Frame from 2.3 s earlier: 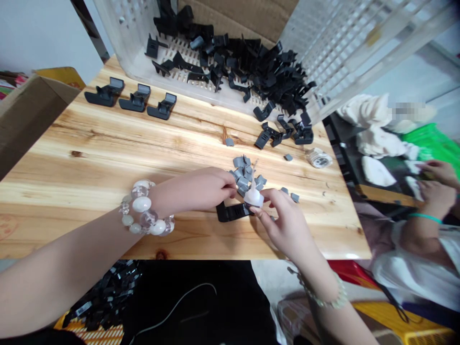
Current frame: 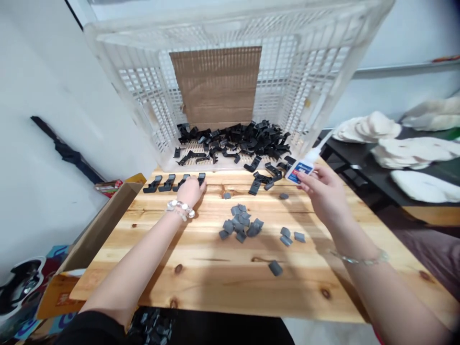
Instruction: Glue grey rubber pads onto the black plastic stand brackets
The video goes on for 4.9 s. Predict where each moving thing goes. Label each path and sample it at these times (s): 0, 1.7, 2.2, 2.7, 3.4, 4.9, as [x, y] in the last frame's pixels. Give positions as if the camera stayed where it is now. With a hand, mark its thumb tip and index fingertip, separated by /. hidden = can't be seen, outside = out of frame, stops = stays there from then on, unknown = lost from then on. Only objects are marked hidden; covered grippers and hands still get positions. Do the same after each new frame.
white glue bottle with long nozzle: [302, 169] [287, 190] [286, 191] [286, 191] [285, 194] [258, 196]
black plastic stand bracket: [255, 186] hidden [212, 214] [225, 229] [226, 239] [223, 220]
right hand: [296, 176]/[300, 172] [286, 187]/[292, 195] [283, 187]/[290, 195] [283, 187]/[290, 193] [280, 188]/[285, 197] [246, 203]/[251, 197]

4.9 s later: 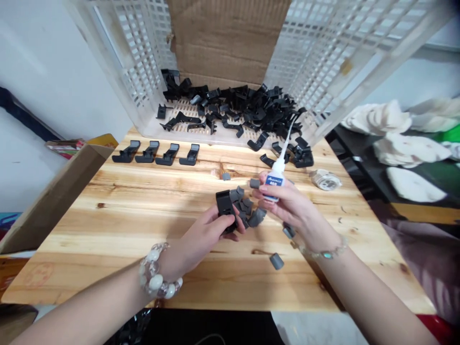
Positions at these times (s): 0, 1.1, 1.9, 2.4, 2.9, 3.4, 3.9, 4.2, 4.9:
white glue bottle with long nozzle: [274, 183] [261, 205] [297, 174] [312, 179] [309, 181] [308, 182] [308, 183] [313, 183] [314, 185]
black plastic stand bracket: [226, 209] [232, 214] [227, 213] [230, 216] [233, 218] stops
grey rubber pad: [254, 183] [237, 222] [229, 214] [233, 219] stops
left hand: [238, 214]/[239, 215] [249, 228]/[242, 224] [232, 215]/[238, 215] [236, 219]/[242, 220] [238, 221]/[245, 223] [239, 223]/[244, 226] [239, 224]/[245, 227] [238, 222]/[244, 223] [238, 223]/[244, 223]
right hand: [258, 190]/[262, 183] [240, 221]/[248, 209] [292, 175]/[296, 175] [302, 173]/[310, 179] [297, 178]/[305, 176] [296, 178]/[304, 176] [297, 178]/[304, 177] [299, 179]/[309, 176] [299, 181]/[312, 178]

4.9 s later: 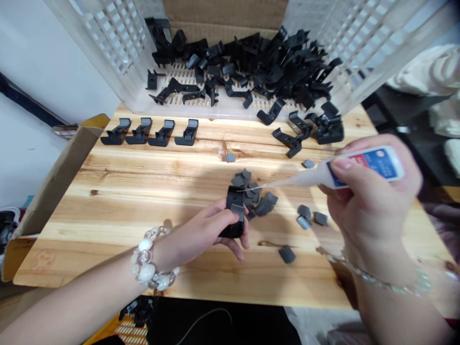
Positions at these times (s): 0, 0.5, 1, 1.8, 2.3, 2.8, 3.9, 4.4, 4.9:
white glue bottle with long nozzle: [354, 169] [295, 172] [282, 186] [284, 189] [277, 191] [275, 194] [275, 189] [288, 179] [309, 166]
black plastic stand bracket: [234, 212] [236, 203] [236, 204] [241, 212] [241, 216] [241, 215] [243, 213] [226, 188] [214, 139]
grey rubber pad: hidden hidden hidden [248, 194] [244, 199] [243, 197] [245, 197] [228, 175] [215, 126]
left hand: [241, 214]/[249, 215] [244, 208]/[248, 203] [244, 209]/[245, 202] [250, 214]/[252, 211] [251, 218]/[257, 212] [251, 218]/[255, 211] [250, 220]/[255, 209] [227, 189]/[236, 191] [218, 134]/[217, 126]
right hand: [331, 162]/[352, 158] [283, 182]/[291, 173] [256, 208]/[258, 198] [251, 199]/[258, 197] [249, 199]/[253, 197] [247, 199]/[254, 197] [247, 199]/[256, 192] [256, 184]/[262, 184] [280, 168]/[285, 170]

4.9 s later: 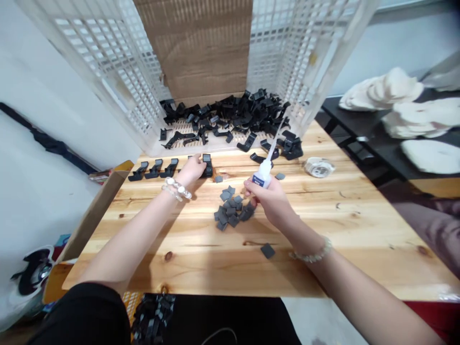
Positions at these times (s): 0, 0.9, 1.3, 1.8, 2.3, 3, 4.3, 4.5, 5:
white glue bottle with long nozzle: [262, 176] [255, 178] [246, 186] [251, 181] [250, 184] [245, 189] [245, 190] stops
black plastic stand bracket: [247, 144] [247, 132] [196, 163] [220, 201] [221, 203] [220, 204] [218, 203] [218, 203] [218, 210]
grey rubber pad: hidden hidden hidden [228, 198] [227, 201] [223, 206] stops
left hand: [208, 163]/[208, 158] [249, 144]/[246, 142] [205, 164]/[204, 170] [224, 205]/[231, 201] [222, 205]/[228, 198] [223, 205]/[227, 203] [221, 205]/[223, 200] [221, 206]/[224, 199] [221, 204]/[225, 207]
right hand: [243, 180]/[251, 181] [242, 190]/[247, 187] [240, 196]/[242, 194] [231, 194]/[240, 194] [230, 196]/[240, 196] [226, 204]/[234, 200] stops

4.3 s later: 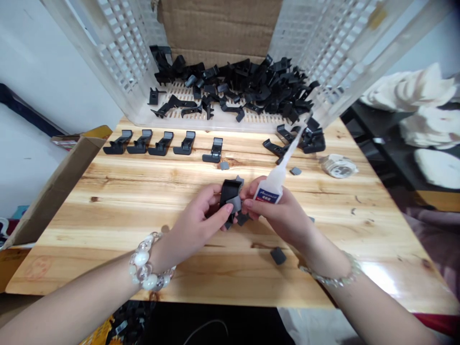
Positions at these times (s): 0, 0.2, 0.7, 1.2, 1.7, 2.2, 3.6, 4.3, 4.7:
white glue bottle with long nozzle: [271, 188] [267, 189] [271, 192] [269, 192] [253, 198] [301, 164] [314, 170] stops
left hand: [236, 204]/[236, 196] [236, 206]/[237, 195] [235, 202]/[238, 205] [230, 200]/[237, 201] [237, 206]/[239, 201] [231, 200]/[233, 198] [235, 205]/[238, 203] stops
right hand: [244, 204]/[252, 196] [241, 206]/[250, 200] [244, 206]/[251, 199] [242, 203]/[249, 199] [234, 205]/[244, 198] [290, 163]/[299, 162] [300, 164]/[314, 167] stops

